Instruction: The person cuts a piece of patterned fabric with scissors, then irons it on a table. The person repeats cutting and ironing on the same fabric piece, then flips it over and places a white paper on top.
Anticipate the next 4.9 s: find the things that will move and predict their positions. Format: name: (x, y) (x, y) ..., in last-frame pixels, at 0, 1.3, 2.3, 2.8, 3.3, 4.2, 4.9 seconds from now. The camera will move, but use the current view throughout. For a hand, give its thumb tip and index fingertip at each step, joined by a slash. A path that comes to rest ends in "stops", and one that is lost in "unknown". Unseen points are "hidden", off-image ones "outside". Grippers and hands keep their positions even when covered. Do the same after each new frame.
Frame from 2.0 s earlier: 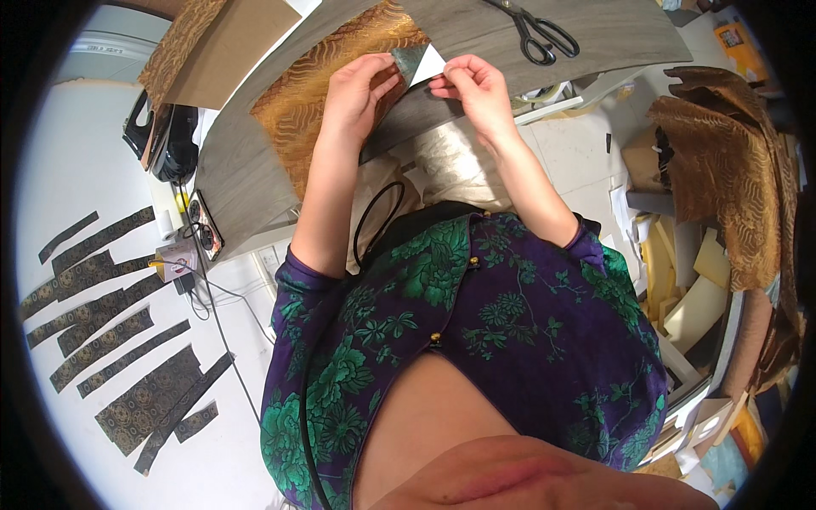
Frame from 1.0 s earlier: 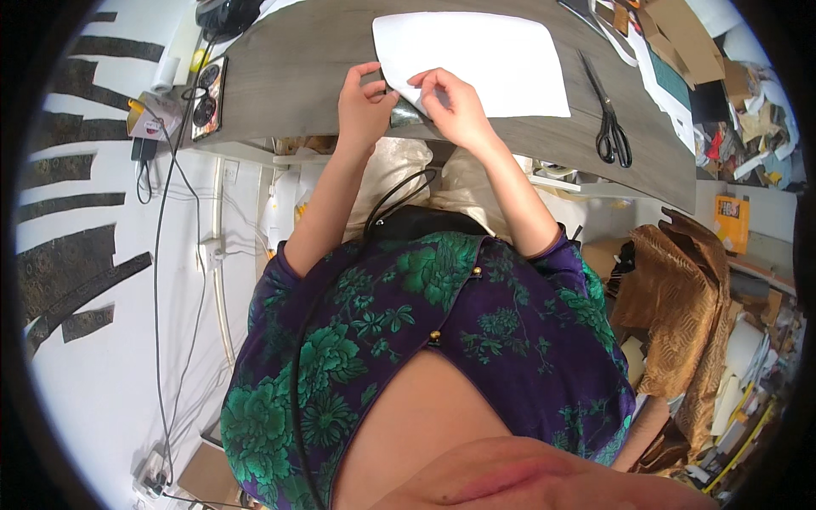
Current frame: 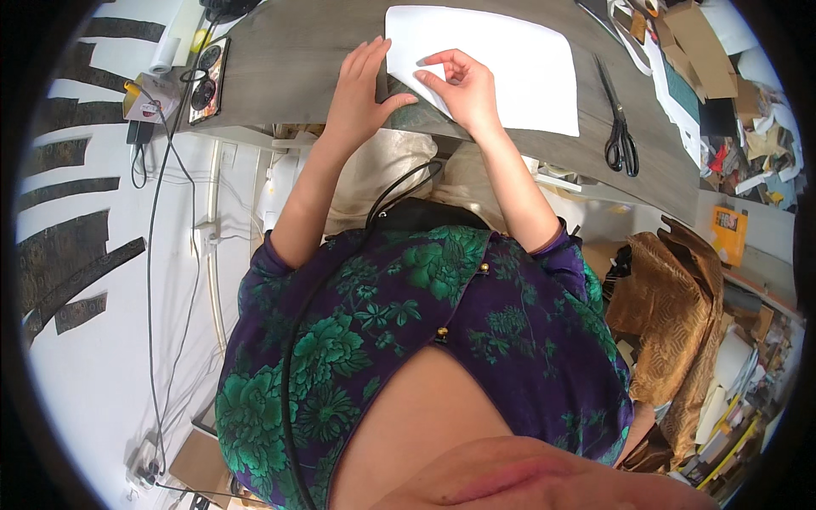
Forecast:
gold and green patterned fabric sheet: (421, 117) (431, 104) (424, 72) (464, 82) (477, 88) (472, 83) (472, 83)
white backing paper: (491, 70) (506, 71) (503, 78) (575, 101) (656, 174) (689, 243) (676, 148)
left hand: (413, 99)/(390, 46) (425, 58)/(403, 19) (397, 93)/(391, 33) (389, 96)/(391, 34) (377, 91)/(387, 32) outside outside
right hand: (419, 76)/(426, 68) (409, 33)/(432, 39) (508, 44)/(511, 55) (643, 106)/(646, 114) (696, 219)/(691, 222) (705, 314)/(704, 313) (690, 201)/(691, 213)

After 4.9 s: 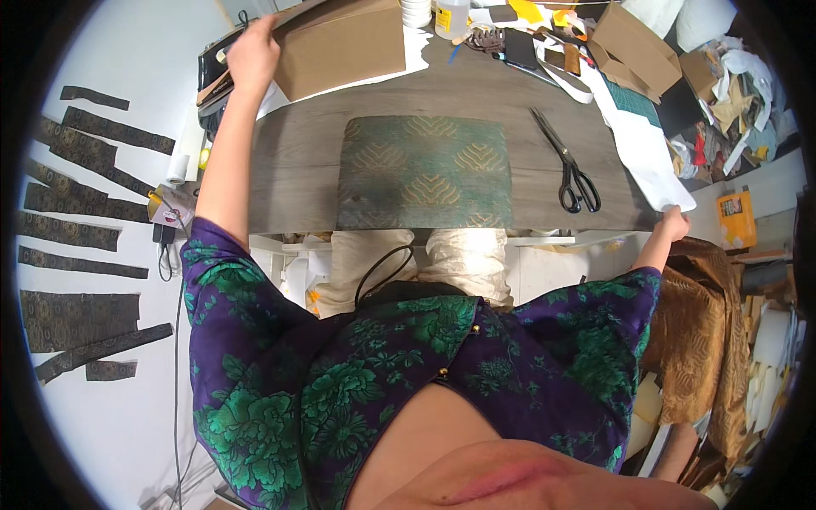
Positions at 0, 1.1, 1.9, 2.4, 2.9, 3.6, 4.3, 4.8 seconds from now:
gold and green patterned fabric sheet: (425, 172) (464, 128) (537, 116) (528, 119) stops
gold and green patterned fabric sheet: (300, 13) (278, 108) (313, 138) (367, 157) (375, 175) (369, 179) (338, 201) (348, 201)
white backing paper: hidden (278, 107) (313, 138) (367, 156) (375, 175) (370, 178) (376, 156) (385, 150)
left hand: (265, 33)/(275, 17) (194, 185)/(189, 173) (226, 193)/(226, 179) (293, 132)/(294, 120) (337, 235)/(346, 240) (344, 225)/(354, 232) (325, 223)/(332, 220) (309, 183)/(300, 176)
right hand: (675, 205)/(681, 216) (532, 98)/(540, 97) (580, 60)/(590, 44) (466, 140)/(462, 121) (365, 254)/(354, 241) (360, 241)/(360, 238) (357, 153)/(361, 155) (364, 145)/(368, 146)

